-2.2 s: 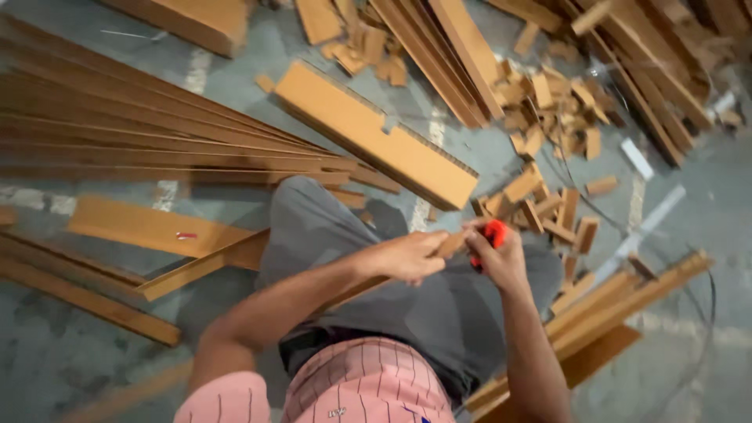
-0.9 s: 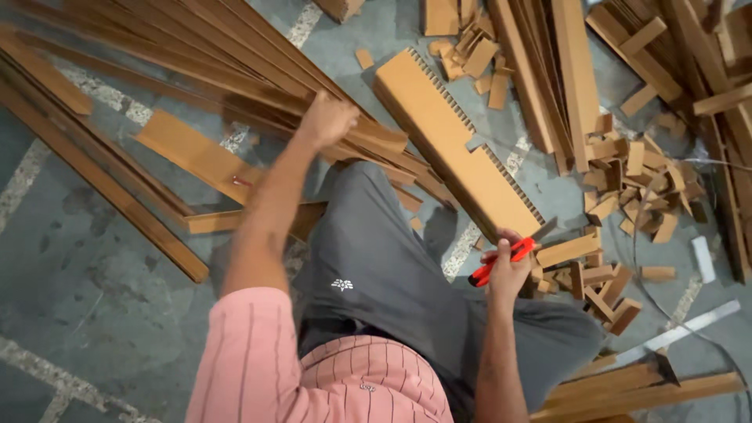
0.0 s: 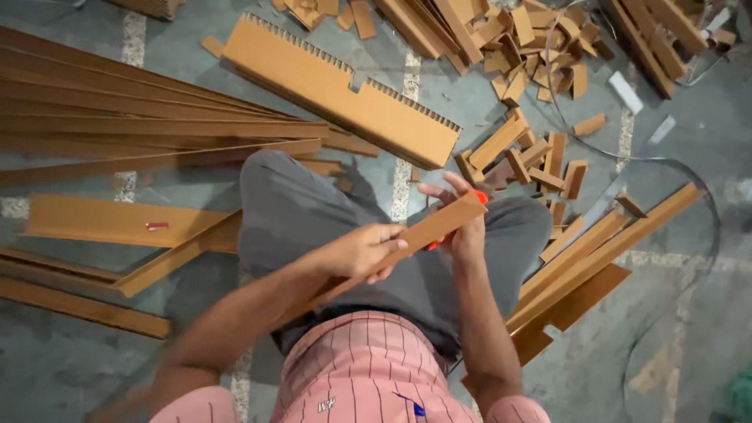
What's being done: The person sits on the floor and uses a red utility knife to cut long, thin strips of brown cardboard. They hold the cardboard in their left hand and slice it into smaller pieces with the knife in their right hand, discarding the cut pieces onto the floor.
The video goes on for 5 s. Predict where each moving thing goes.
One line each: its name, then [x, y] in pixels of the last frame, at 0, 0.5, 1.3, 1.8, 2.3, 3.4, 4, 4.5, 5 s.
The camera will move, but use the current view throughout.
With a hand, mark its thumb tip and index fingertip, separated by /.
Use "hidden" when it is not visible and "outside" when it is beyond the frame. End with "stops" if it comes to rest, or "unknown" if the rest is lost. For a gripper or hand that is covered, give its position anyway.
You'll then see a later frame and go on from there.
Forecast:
red utility knife: [470, 204] [464, 215] [463, 210] [468, 201] [455, 208] [451, 215] [530, 183] [436, 232] [437, 235]
long brown cardboard strip: [317, 298] [327, 315] [323, 314] [319, 307] [332, 312] [325, 324] [322, 323] [320, 326] [325, 321]
left hand: [405, 244]/[410, 255] [388, 240]/[417, 255] [401, 232]/[404, 236] [415, 235]/[422, 205] [429, 222]/[437, 213] [429, 225]/[419, 225] [416, 239]/[413, 249] [413, 234]/[408, 231] [417, 234]/[412, 229]
right hand: [463, 202]/[447, 177] [449, 202]/[452, 200] [455, 196]/[446, 184] [456, 191]/[448, 181] [451, 211]/[455, 202] [442, 220]/[457, 206] [529, 175]/[539, 180] [428, 239]/[446, 232] [428, 240]/[445, 233]

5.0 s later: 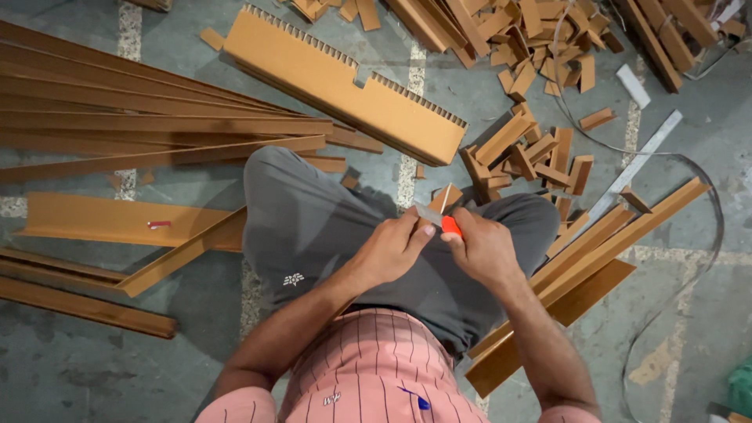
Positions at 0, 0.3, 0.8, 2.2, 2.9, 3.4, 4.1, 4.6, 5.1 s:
red utility knife: [449, 226] [448, 224] [528, 189] [461, 220] [449, 214] [548, 202] [532, 195] [552, 175] [474, 204]
long brown cardboard strip: [335, 315] [335, 313] [337, 316] [337, 313] [325, 312] [201, 112] [320, 53] [384, 263] [345, 292]
left hand: [429, 226]/[423, 220] [430, 225]/[425, 224] [422, 234]/[417, 234] [422, 231]/[415, 237] [382, 277]/[380, 273] [87, 152]/outside [278, 171]/[276, 108] [357, 304]/[357, 267] [436, 223]/[437, 186]
right hand: [440, 231]/[456, 224] [439, 229]/[456, 223] [526, 194]/[535, 193] [443, 217]/[451, 209] [446, 220]/[444, 209] [529, 191]/[538, 188] [532, 184]/[526, 159] [541, 159]/[552, 134] [464, 209]/[474, 182]

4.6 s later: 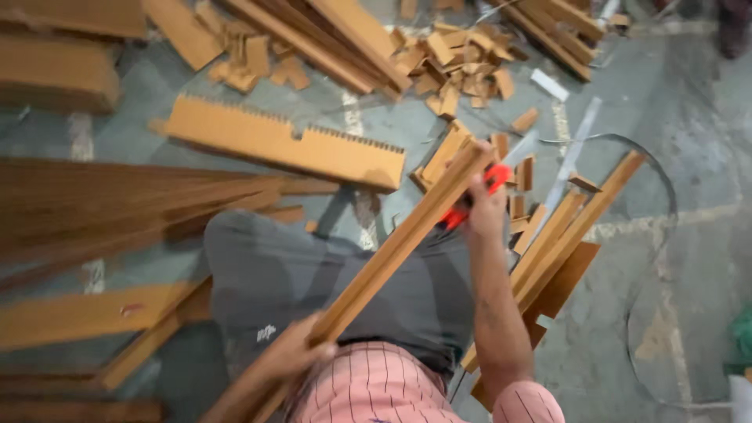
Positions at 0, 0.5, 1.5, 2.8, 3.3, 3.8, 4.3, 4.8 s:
red utility knife: [484, 188] [422, 228] [414, 235] [406, 239] [410, 238] [492, 186] [430, 225] [440, 219]
long brown cardboard strip: [353, 301] [316, 336] [311, 345] [308, 347] [310, 346] [311, 348] [314, 353] [308, 362]
left hand: [337, 347]/[334, 310] [389, 252]/[385, 218] [401, 246]/[402, 232] [398, 251]/[396, 232] [400, 248]/[402, 231] [399, 268]/[399, 254] [403, 269]/[403, 253] [403, 290]/[398, 269]
right hand: [470, 177]/[475, 153] [412, 234]/[418, 208] [404, 239]/[423, 232] [398, 244]/[416, 239] [400, 243]/[419, 238] [480, 181]/[487, 180] [432, 215]/[445, 219] [424, 218]/[428, 220]

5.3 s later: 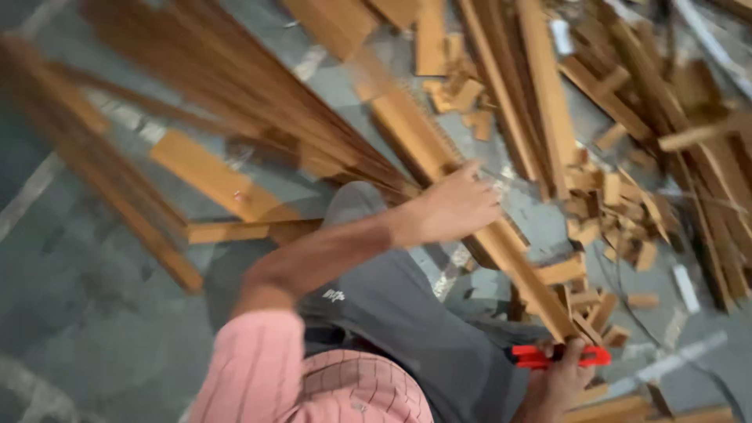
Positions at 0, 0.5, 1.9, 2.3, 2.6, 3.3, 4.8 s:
red utility knife: [564, 356] [555, 280] [530, 324] [508, 309] [506, 319] [488, 319] [537, 327]
long brown cardboard strip: hidden [232, 119] [365, 343] [355, 352] [357, 348] [361, 350] [365, 349]
left hand: [484, 216]/[501, 212] [374, 166]/[379, 155] [417, 346]/[412, 324] [474, 327]/[472, 313] [475, 311]/[479, 293] [477, 311]/[472, 302] [473, 324]/[468, 314]
right hand: [579, 334]/[575, 331] [558, 257]/[565, 249] [520, 306]/[528, 288] [490, 297]/[494, 289] [499, 317]/[502, 306] [481, 319]/[493, 319] [537, 328]/[538, 329]

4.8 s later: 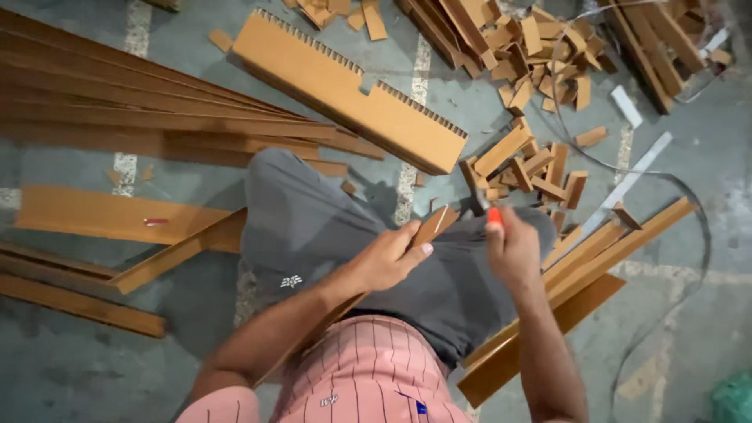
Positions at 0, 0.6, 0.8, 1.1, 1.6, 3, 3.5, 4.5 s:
red utility knife: [493, 217] [442, 245] [441, 244] [453, 225] [496, 218] [492, 215] [499, 225] [479, 226]
long brown cardboard strip: [333, 320] [326, 331] [326, 330] [327, 332] [328, 333] [327, 323] [315, 313] [29, 174]
left hand: [429, 247]/[422, 237] [426, 245]/[421, 231] [427, 246]/[420, 228] [429, 244]/[419, 236] [425, 258]/[412, 251] [408, 248]/[422, 254] [411, 263]/[407, 260] outside
right hand: [493, 219]/[496, 217] [432, 250]/[448, 244] [432, 249]/[449, 242] [445, 232]/[463, 223] [496, 223]/[502, 213] [486, 219]/[480, 212] [486, 218]/[485, 211] [473, 207]/[474, 194]

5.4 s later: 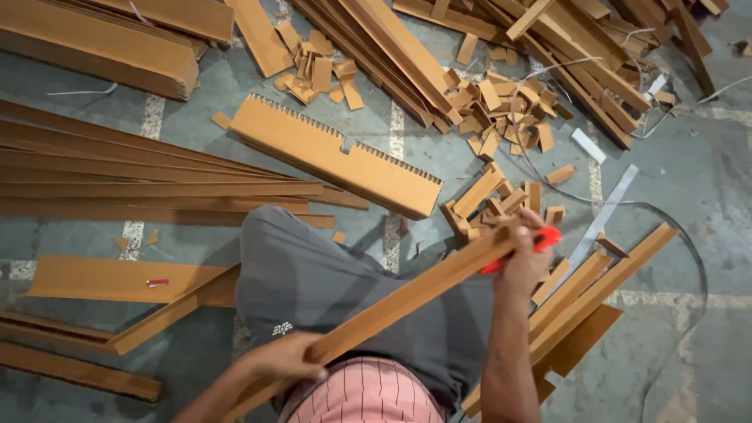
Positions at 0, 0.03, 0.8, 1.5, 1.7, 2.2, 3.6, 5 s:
red utility knife: [529, 248] [520, 246] [461, 266] [448, 268] stops
long brown cardboard strip: [358, 328] [358, 328] [339, 353] [340, 348] [340, 348] [342, 348] [339, 354] [334, 354]
left hand: [324, 376]/[340, 346] [334, 371]/[349, 341] [425, 279]/[420, 259] [432, 280]/[429, 255] [431, 279]/[429, 254] [433, 279]/[429, 255] [432, 276]/[432, 255] [431, 276]/[429, 250]
right hand: [520, 229]/[525, 213] [506, 231]/[510, 215] [459, 270]/[456, 262] [445, 270]/[446, 261] [446, 269]/[445, 263] [445, 269]/[443, 265] [439, 273]/[448, 264] [433, 273]/[450, 270]

